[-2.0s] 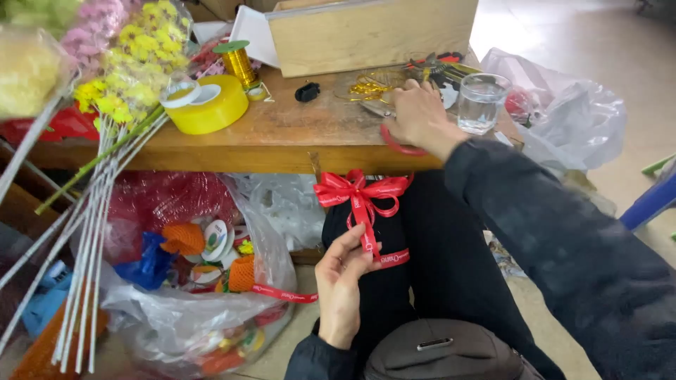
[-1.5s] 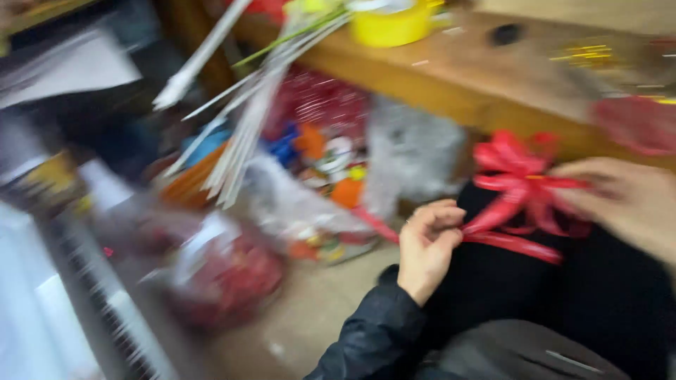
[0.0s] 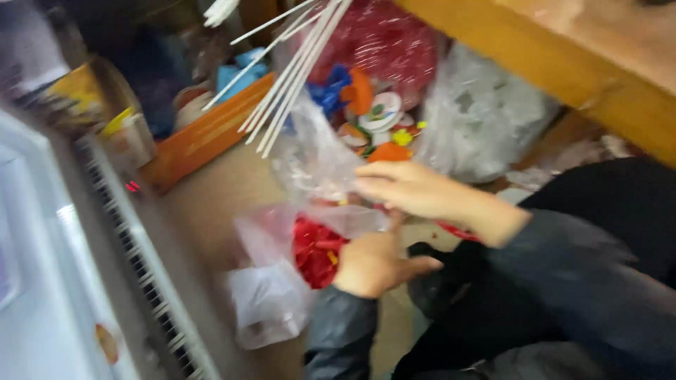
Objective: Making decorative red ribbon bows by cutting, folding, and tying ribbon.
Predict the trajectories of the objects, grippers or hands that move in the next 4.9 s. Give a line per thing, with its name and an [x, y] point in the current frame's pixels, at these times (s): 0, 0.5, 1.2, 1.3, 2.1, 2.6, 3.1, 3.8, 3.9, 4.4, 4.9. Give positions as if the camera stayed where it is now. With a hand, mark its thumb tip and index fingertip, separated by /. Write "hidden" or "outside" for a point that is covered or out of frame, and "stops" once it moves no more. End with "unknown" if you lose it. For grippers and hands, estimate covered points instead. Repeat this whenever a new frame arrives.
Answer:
long red printed ribbon: [454, 230] [532, 256] outside outside outside outside outside outside outside outside outside
left hand: [437, 261]/[403, 209] [483, 272]/[495, 244] outside outside outside outside outside outside outside outside outside
right hand: [363, 184]/[356, 175] [613, 301]/[639, 306] outside outside outside outside outside outside outside outside outside

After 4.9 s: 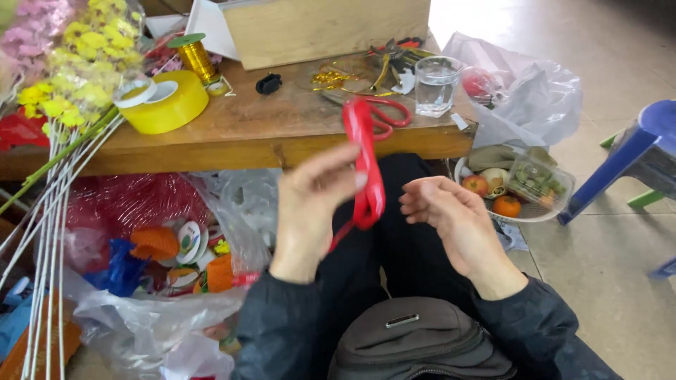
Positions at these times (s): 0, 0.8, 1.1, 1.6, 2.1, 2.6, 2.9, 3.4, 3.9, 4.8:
long red printed ribbon: [364, 169] [382, 216] [380, 217] [380, 218] [383, 218] [381, 218] [383, 222] [389, 234] [402, 214] [411, 206]
left hand: [372, 177]/[354, 144] [384, 231]/[383, 213] [383, 233]/[383, 210] [384, 233]/[381, 210] [383, 235]/[384, 218] [382, 235]/[383, 212] [380, 236]/[383, 211] [386, 241]/[392, 215] [343, 227]/[336, 204] [285, 226]/[297, 212]
right hand: [424, 186]/[408, 188] [383, 222]/[386, 223] [383, 223]/[384, 221] [383, 223]/[383, 218] [384, 226]/[387, 220] [381, 226]/[380, 222] [385, 227]/[383, 227] [382, 231]/[378, 229] [409, 202]/[405, 198] [427, 195]/[431, 195]

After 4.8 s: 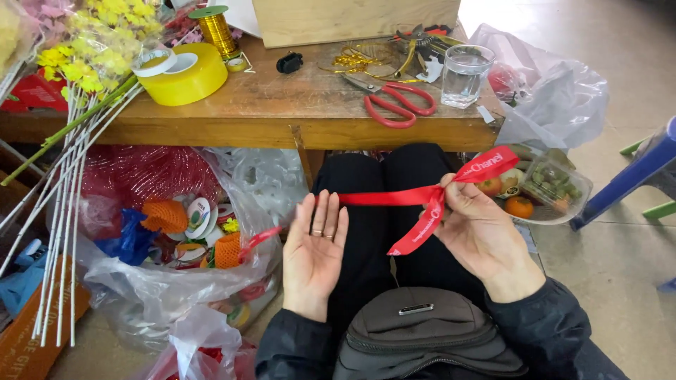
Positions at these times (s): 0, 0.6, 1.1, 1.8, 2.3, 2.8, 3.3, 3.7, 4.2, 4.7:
long red printed ribbon: [431, 197] [443, 193] [432, 200] [406, 219] [387, 236] [386, 215] [390, 222] [388, 222] [389, 224] [398, 226]
left hand: [301, 208]/[313, 195] [391, 241]/[407, 221] [262, 225]/[266, 221] [321, 177]/[313, 220] [313, 217]/[326, 212] [355, 203]/[350, 194] [373, 232]/[371, 202] [383, 238]/[381, 201] [386, 241]/[387, 202] [378, 240]/[383, 204]
right hand: [449, 187]/[453, 187] [463, 187]/[463, 183] [450, 194]/[450, 194] [415, 206]/[410, 202] [395, 223]/[388, 220] [386, 203]/[382, 201] [395, 223]/[385, 220] [393, 226]/[382, 219] [392, 228]/[381, 221] [398, 231]/[393, 226]

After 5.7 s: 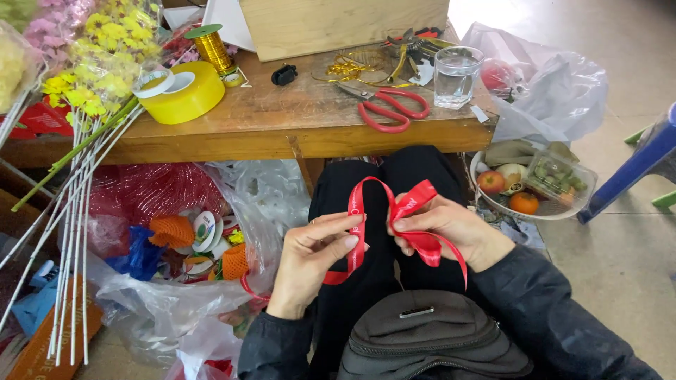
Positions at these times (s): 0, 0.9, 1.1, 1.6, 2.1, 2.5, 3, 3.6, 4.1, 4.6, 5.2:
long red printed ribbon: [399, 220] [385, 229] [385, 229] [397, 225] [421, 200] [423, 202] [422, 200] [413, 220] [397, 225] [413, 211] [409, 210]
left hand: [361, 241]/[359, 217] [374, 245]/[368, 217] [376, 244]/[372, 216] [362, 240]/[360, 208] [326, 238]/[343, 230] [302, 233]/[309, 222] [328, 253]/[331, 241] [266, 218]/[270, 211] [329, 202]/[315, 201] [305, 217]/[298, 222] [303, 220]/[297, 215]
right hand: [392, 228]/[389, 218] [382, 236]/[376, 222] [381, 235]/[373, 223] [387, 225]/[389, 218] [421, 193]/[423, 184] [428, 194]/[431, 184] [423, 191]/[425, 185] [412, 210]/[415, 202] [394, 218]/[394, 208] [414, 200]/[415, 192] [411, 199]/[409, 193]

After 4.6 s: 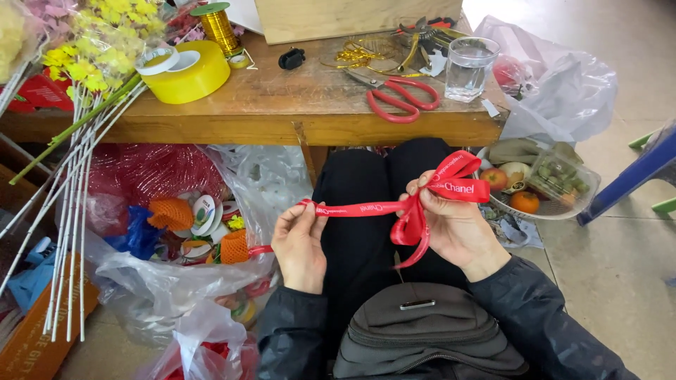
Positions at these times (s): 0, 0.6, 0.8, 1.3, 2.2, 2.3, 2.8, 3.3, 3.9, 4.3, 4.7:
long red printed ribbon: [420, 203] [416, 202] [410, 208] [424, 195] [385, 226] [385, 226] [385, 228] [386, 229] [409, 233] [462, 200] [418, 209]
left hand: [309, 204]/[303, 208] [307, 207]/[301, 201] [327, 203]/[319, 200] [323, 205]/[321, 186] [371, 239]/[367, 206] [373, 239]/[368, 204] [374, 240]/[369, 205] [377, 242]/[372, 199] [352, 222]/[350, 201] [362, 226]/[376, 208] [355, 213]/[361, 196]
right hand: [422, 191]/[423, 183] [418, 191]/[417, 184] [404, 199]/[402, 193] [422, 184]/[422, 179] [379, 231]/[372, 218] [379, 231]/[372, 218] [377, 230]/[370, 218] [377, 228]/[371, 216] [420, 214]/[409, 223] [485, 201]/[478, 189] [407, 213]/[401, 204]

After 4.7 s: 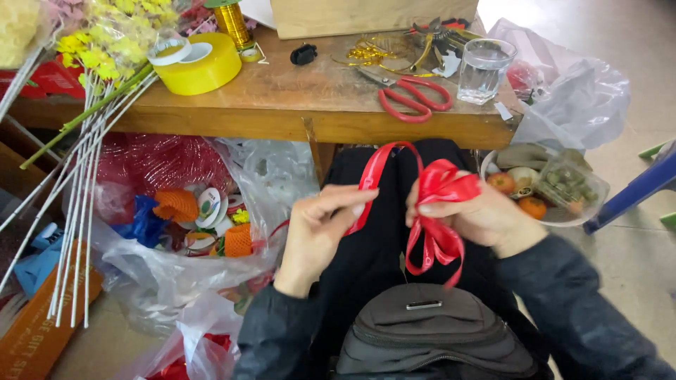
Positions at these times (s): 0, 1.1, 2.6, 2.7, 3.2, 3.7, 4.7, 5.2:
long red printed ribbon: [428, 208] [395, 220] [449, 196] [472, 199] [407, 219] [391, 225] [412, 234] [482, 179]
left hand: [364, 210]/[371, 193] [384, 248]/[374, 206] [294, 205]/[304, 191] [291, 182]/[306, 161] [356, 210]/[344, 198] [373, 234]/[367, 204] [356, 216]/[357, 206] [337, 208]/[345, 197]
right hand: [416, 212]/[410, 202] [382, 221]/[379, 204] [450, 191]/[456, 178] [471, 191]/[479, 176] [390, 219]/[390, 199] [378, 225]/[378, 209] [434, 211]/[415, 218] [495, 184]/[486, 171]

